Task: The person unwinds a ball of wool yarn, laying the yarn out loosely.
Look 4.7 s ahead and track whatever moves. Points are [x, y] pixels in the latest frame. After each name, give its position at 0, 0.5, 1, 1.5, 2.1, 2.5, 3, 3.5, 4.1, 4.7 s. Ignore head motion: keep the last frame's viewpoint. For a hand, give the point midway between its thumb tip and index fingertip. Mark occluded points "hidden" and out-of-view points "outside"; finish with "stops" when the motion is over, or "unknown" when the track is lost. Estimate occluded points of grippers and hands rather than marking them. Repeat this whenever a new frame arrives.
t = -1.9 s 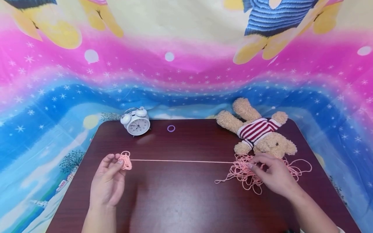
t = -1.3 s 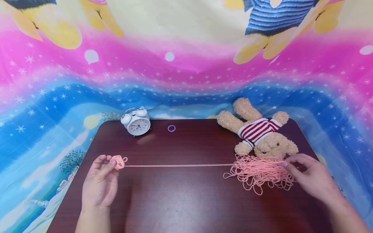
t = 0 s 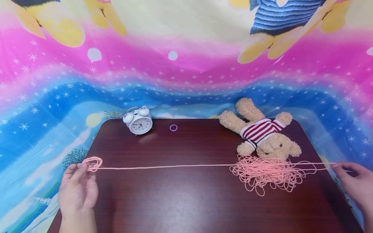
pink wool yarn: [263, 172] [264, 173] [261, 173] [253, 173] [273, 173] [267, 174] stops
left hand: [79, 164] [88, 162] [96, 160] [113, 155] [137, 155] [145, 155] [150, 155] [147, 156] [139, 156] [135, 156]
right hand: [329, 166] [294, 165] [275, 160] [251, 155] [213, 160] [186, 167] [160, 175] [158, 173] [179, 164] [205, 159]

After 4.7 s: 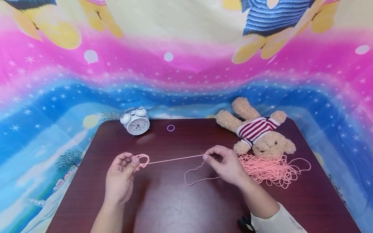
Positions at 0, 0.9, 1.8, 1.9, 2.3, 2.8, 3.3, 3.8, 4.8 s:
pink wool yarn: [262, 170] [245, 169] [259, 169] [259, 169] [261, 170] [261, 170] [262, 170] [264, 170] [259, 169]
left hand: [133, 156] [122, 157] [113, 159] [112, 159] [112, 159] [138, 154] [174, 147] [216, 148] [240, 161]
right hand: [201, 158] [243, 157] [284, 155] [288, 155] [301, 158] [317, 159] [334, 158] [308, 155] [248, 167]

